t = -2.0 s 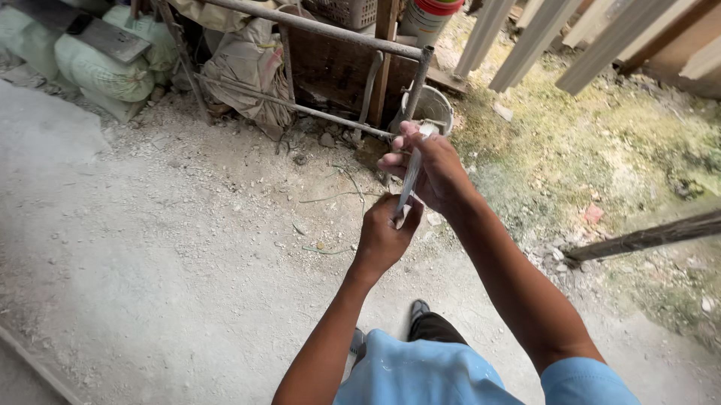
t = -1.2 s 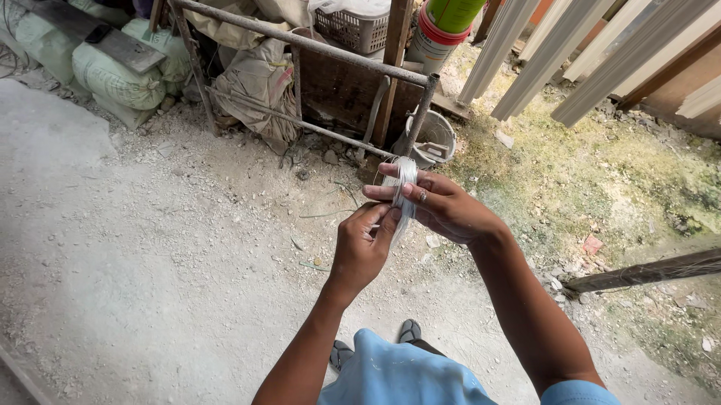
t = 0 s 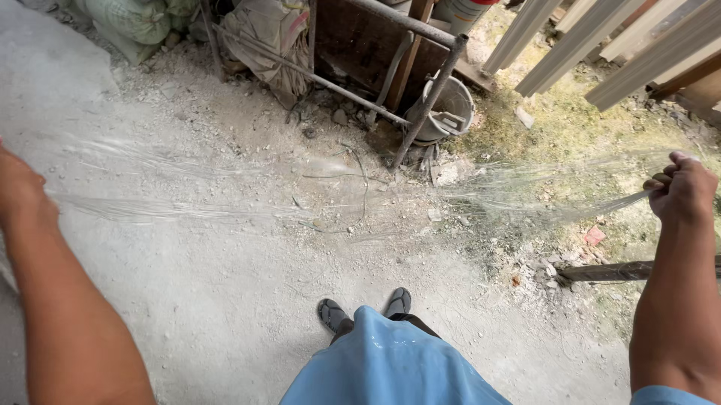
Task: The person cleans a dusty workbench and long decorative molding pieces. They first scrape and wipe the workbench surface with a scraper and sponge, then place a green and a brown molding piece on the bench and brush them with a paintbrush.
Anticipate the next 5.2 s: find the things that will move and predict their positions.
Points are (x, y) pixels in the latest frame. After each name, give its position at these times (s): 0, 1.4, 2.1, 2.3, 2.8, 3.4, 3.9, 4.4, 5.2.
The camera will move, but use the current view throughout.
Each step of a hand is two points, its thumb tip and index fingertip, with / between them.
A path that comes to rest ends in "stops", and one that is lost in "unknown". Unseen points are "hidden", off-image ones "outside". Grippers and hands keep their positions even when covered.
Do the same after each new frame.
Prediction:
thick white fiber bundle: (586, 197) (513, 122) (426, 46) (433, 21) outside outside outside outside outside
thin white fiber bundle: (146, 197) (178, 160) outside outside outside outside stops
left hand: (15, 145)/(27, 147) (171, 89)/(170, 97) outside outside outside outside outside unknown
right hand: (669, 155)/(670, 164) (525, 84)/(514, 94) (454, 2)/(444, 10) outside outside outside outside outside outside

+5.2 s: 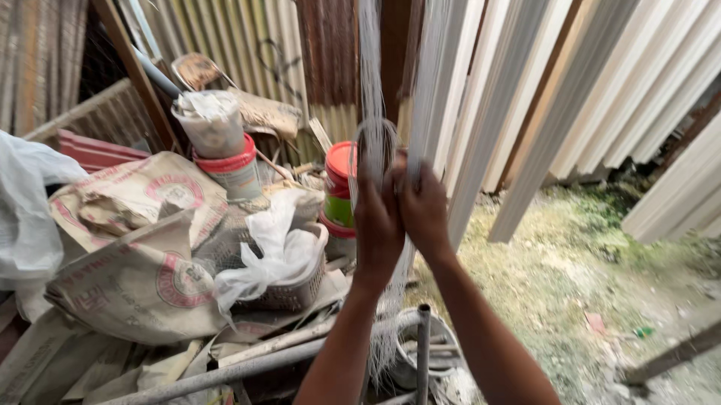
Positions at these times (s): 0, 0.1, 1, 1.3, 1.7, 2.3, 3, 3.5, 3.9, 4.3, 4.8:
thick white fiber bundle: (377, 146) (376, 163) (388, 352) (388, 352) hidden hidden hidden hidden hidden hidden hidden
left hand: (390, 188)/(364, 160) (389, 226)/(367, 200) outside outside unknown
right hand: (402, 173)/(402, 169) (400, 214)/(399, 200) outside outside unknown

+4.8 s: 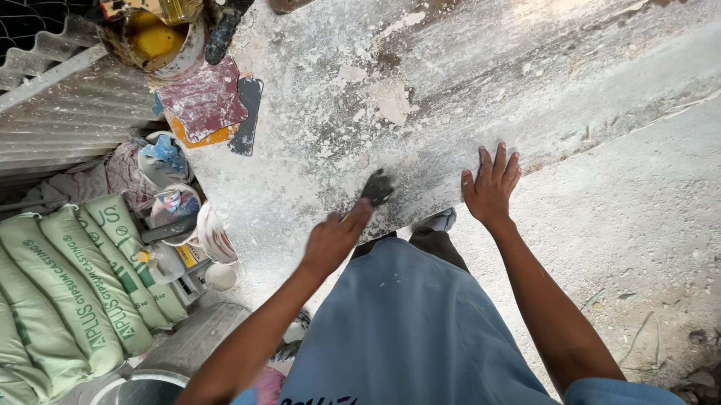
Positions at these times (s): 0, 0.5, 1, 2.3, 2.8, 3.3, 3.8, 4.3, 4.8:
putty knife with purple handle: (373, 194) (390, 153) (376, 148) (391, 105) (393, 83) (390, 43) (458, 4) (387, 134) (443, 171)
left hand: (338, 233)/(360, 211) (365, 191)/(378, 171) (355, 177)/(368, 160) (357, 146)/(379, 121) (354, 122)/(375, 106) (361, 77)/(379, 64) (430, 29)/(440, 19) (349, 161)/(379, 145) (390, 196)/(428, 179)
right hand: (467, 174)/(485, 149) (468, 161)/(483, 136) (489, 133)/(504, 112) (483, 138)/(497, 117) (485, 138)/(497, 119) (482, 137)/(497, 116) (478, 139)/(494, 119) (478, 137)/(493, 119) (552, 157)/(542, 162)

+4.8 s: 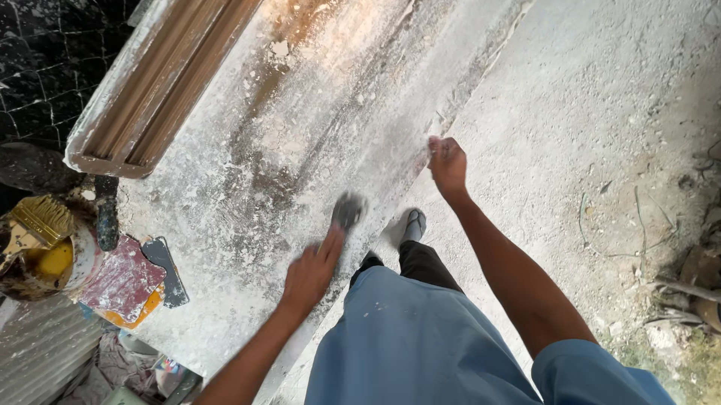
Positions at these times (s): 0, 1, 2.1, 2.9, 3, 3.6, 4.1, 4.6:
putty knife with purple handle: (345, 216) (488, 52) (451, 44) outside outside outside outside outside
left hand: (319, 261)/(339, 229) (476, 75)/(480, 63) (441, 76)/(455, 48) (514, 27)/outside outside outside outside outside
right hand: (433, 143)/(431, 149) (525, 95)/(498, 103) (580, 16)/(560, 23) outside outside outside outside outside

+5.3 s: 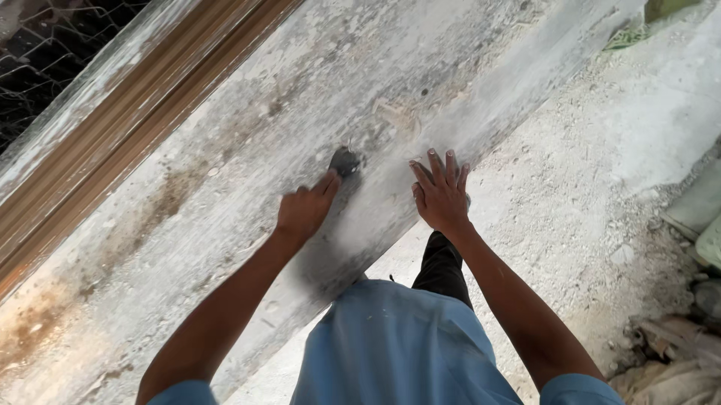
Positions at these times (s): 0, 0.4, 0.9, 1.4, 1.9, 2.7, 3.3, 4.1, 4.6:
putty knife with purple handle: (341, 166) (487, 48) outside (583, 46) (626, 33) (414, 203) outside (106, 385) outside
left hand: (319, 200)/(337, 176) (467, 72)/(476, 59) outside (571, 78)/(584, 57) (612, 66)/(618, 48) (434, 219)/(418, 214) outside outside/(109, 400) outside
right hand: (416, 186)/(414, 164) (504, 115)/(507, 87) (543, 74)/(551, 47) (607, 58)/(606, 51) (638, 57)/(597, 60) (472, 93)/(467, 107) (271, 308)/(280, 302) (172, 375)/(157, 356) (110, 400)/(114, 391)

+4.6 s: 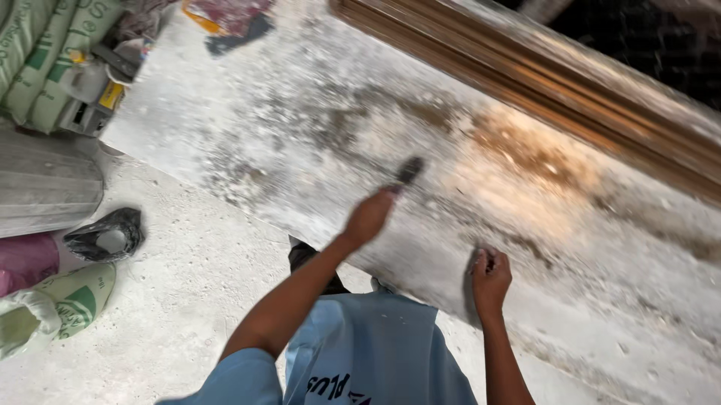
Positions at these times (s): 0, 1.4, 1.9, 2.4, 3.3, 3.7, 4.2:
putty knife with purple handle: (404, 177) (224, 36) (245, 35) (215, 52) (221, 41) stops
orange plastic scraper card: (201, 18) outside outside outside (326, 109) (353, 125) (361, 66)
dark gray scraper card: (240, 36) (240, 36) (235, 56) (200, 58) (198, 42) stops
left hand: (394, 197)/(398, 190) (209, 16)/(206, 17) (171, 8)/(155, 4) (99, 34)/(85, 35) (356, 147)/(350, 134) (388, 142)/(380, 125) (366, 89)/(353, 81)
right hand: (481, 252)/(481, 248) (237, 41)/(243, 27) (256, 50)/(266, 39) (229, 67)/(234, 38) (361, 179)/(380, 160) (438, 241)/(457, 231) (499, 263)/(514, 247)

